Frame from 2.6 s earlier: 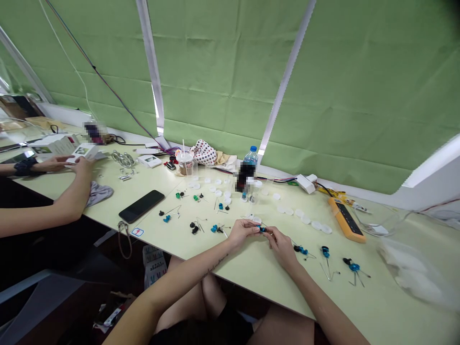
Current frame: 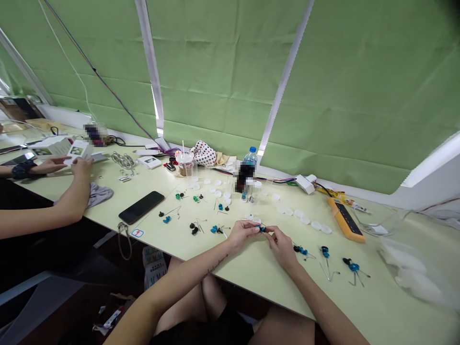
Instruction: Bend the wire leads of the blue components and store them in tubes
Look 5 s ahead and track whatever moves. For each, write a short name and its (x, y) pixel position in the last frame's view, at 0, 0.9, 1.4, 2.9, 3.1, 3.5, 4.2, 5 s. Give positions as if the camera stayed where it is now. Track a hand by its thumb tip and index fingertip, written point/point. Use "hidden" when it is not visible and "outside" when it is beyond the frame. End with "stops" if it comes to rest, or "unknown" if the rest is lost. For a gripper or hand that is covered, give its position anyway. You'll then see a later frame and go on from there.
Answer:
blue and black wired components: (262, 229) (262, 230) (263, 232) (266, 239) (266, 242) (269, 242) (280, 229) (273, 215)
clear plastic tube: hidden hidden hidden hidden hidden (248, 217) (248, 208) (260, 218)
left hand: (259, 230)/(261, 226) (260, 230)/(261, 227) (261, 231)/(261, 229) (268, 241)/(271, 240) (269, 240)/(274, 242) (255, 217)/(254, 207) (258, 209)/(255, 198) (267, 222)/(268, 210)
right hand: (267, 234)/(266, 231) (266, 234)/(265, 231) (266, 235)/(263, 232) (280, 234)/(270, 233) (278, 233)/(273, 236) (279, 227)/(276, 232) (295, 217)/(291, 217) (291, 210)/(289, 211)

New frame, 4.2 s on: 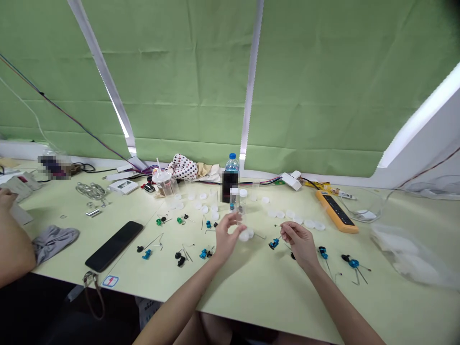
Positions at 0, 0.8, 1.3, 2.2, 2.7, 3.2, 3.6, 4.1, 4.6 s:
blue and black wired components: (274, 243) (263, 230) (256, 229) (252, 228) (259, 239) (260, 242) (257, 239) (258, 239) (255, 242)
clear plastic tube: (236, 227) (250, 236) (250, 232) (250, 229) (253, 239) (258, 241) (258, 236) (258, 236) (255, 240)
left hand: (246, 226)/(241, 213) (259, 240)/(258, 225) (252, 235)/(255, 222) (248, 231)/(253, 222) (260, 244)/(260, 223) (260, 248)/(264, 235) (257, 244)/(265, 229) (258, 243)/(264, 229) (258, 243)/(262, 236)
right hand: (287, 227)/(283, 227) (281, 221)/(279, 222) (278, 228)/(269, 224) (273, 232)/(263, 227) (275, 227)/(272, 226) (270, 236)/(267, 236) (277, 224)/(268, 219) (271, 224)/(266, 225) (266, 238)/(265, 239)

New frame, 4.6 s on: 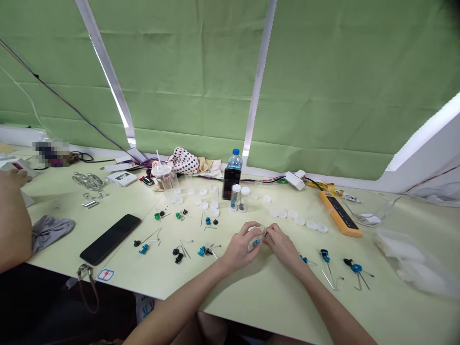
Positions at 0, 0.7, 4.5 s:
left hand: (259, 244)/(263, 237) (255, 242)/(256, 240) (267, 252)/(255, 214)
right hand: (267, 238)/(265, 238) (266, 237)/(265, 240) (253, 238)/(250, 238)

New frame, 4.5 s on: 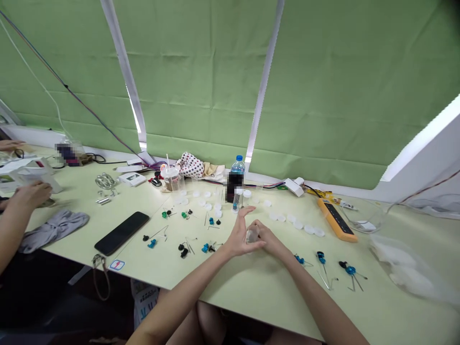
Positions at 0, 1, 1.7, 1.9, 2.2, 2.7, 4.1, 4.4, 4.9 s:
blue and black wired components: hidden (249, 233) (247, 242) (245, 245) (243, 246) hidden (250, 236) (257, 233) (254, 215)
clear plastic tube: (252, 236) (254, 228) (254, 231) (252, 234) (253, 233) (253, 235) (258, 232) (259, 227) (257, 210)
white tube cap: hidden (264, 217) (262, 220) (262, 222) (263, 226) (263, 229) (267, 227) (262, 218) (260, 201)
left hand: (266, 243)/(256, 211) (260, 233)/(257, 223) (260, 235)/(257, 228) (259, 234)/(258, 229) (260, 238)/(257, 232) (260, 240)/(258, 236) (257, 238)/(250, 235) (260, 237)/(261, 234) (255, 239)/(256, 235)
right hand: (254, 236)/(251, 236) (267, 221)/(262, 213) (266, 224)/(258, 215) (267, 225)/(261, 218) (266, 232)/(261, 224) (265, 235)/(260, 227) (270, 219)/(267, 230) (260, 227)/(262, 217) (258, 212)/(258, 207)

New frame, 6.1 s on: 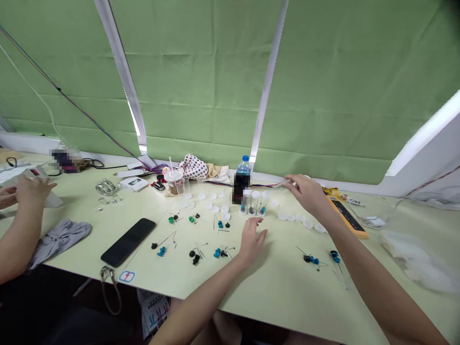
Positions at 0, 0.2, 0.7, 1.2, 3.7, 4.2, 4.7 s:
clear plastic tube: (287, 189) (270, 222) (269, 228) (252, 225) (253, 228) (258, 228) (256, 232)
white tube cap: (274, 203) (274, 203) (274, 203) hidden hidden (270, 243) (266, 243)
left hand: (264, 232)/(264, 222) (270, 236)/(266, 220) (274, 241)/(273, 229) (258, 232)/(256, 223) (256, 234)/(257, 224) (258, 236)/(257, 228) (257, 245)/(257, 228)
right hand: (285, 185)/(283, 180) (275, 221)/(270, 215) (279, 222)/(273, 217) (267, 209)/(269, 202) (293, 169)/(294, 167) (270, 240)/(269, 247) (307, 253)/(309, 247)

